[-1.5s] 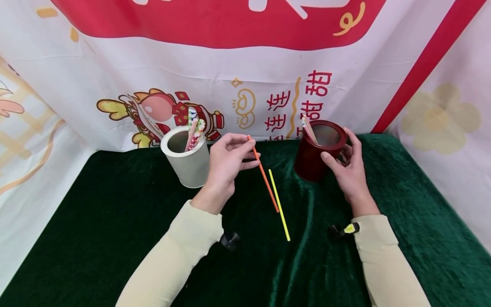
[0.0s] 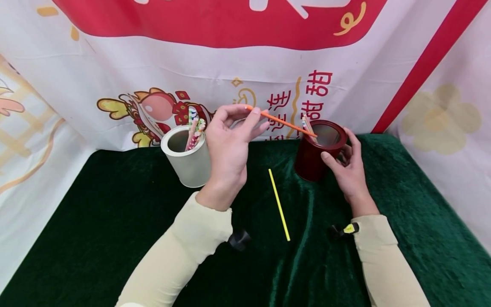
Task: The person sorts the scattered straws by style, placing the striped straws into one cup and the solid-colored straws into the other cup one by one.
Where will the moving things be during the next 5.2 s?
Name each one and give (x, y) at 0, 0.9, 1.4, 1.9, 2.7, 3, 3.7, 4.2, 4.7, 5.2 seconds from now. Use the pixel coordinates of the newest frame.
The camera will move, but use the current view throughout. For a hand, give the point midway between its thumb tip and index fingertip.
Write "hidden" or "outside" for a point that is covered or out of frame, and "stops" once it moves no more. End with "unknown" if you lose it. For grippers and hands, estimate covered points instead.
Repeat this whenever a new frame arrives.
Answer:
orange straw: (282, 121) (299, 128) (306, 132) stops
left hand: (251, 109) (279, 114) (293, 121) (303, 122) (304, 126) (304, 127) (295, 129) (273, 155) (270, 169) (270, 174)

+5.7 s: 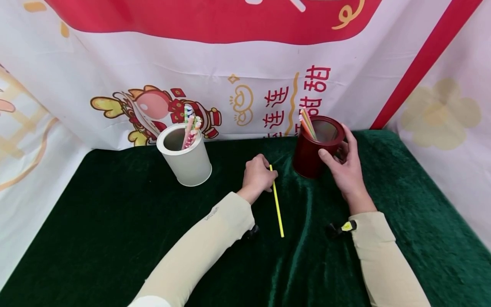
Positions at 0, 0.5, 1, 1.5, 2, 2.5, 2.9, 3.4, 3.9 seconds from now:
yellow straw: (277, 201) (274, 202) (273, 201) (272, 200) (271, 192) (268, 172) (270, 144) (278, 111) (294, 119)
left hand: (269, 170) (270, 170) (271, 173) (269, 167) (264, 159) (253, 137) (248, 114) (251, 93) (279, 102)

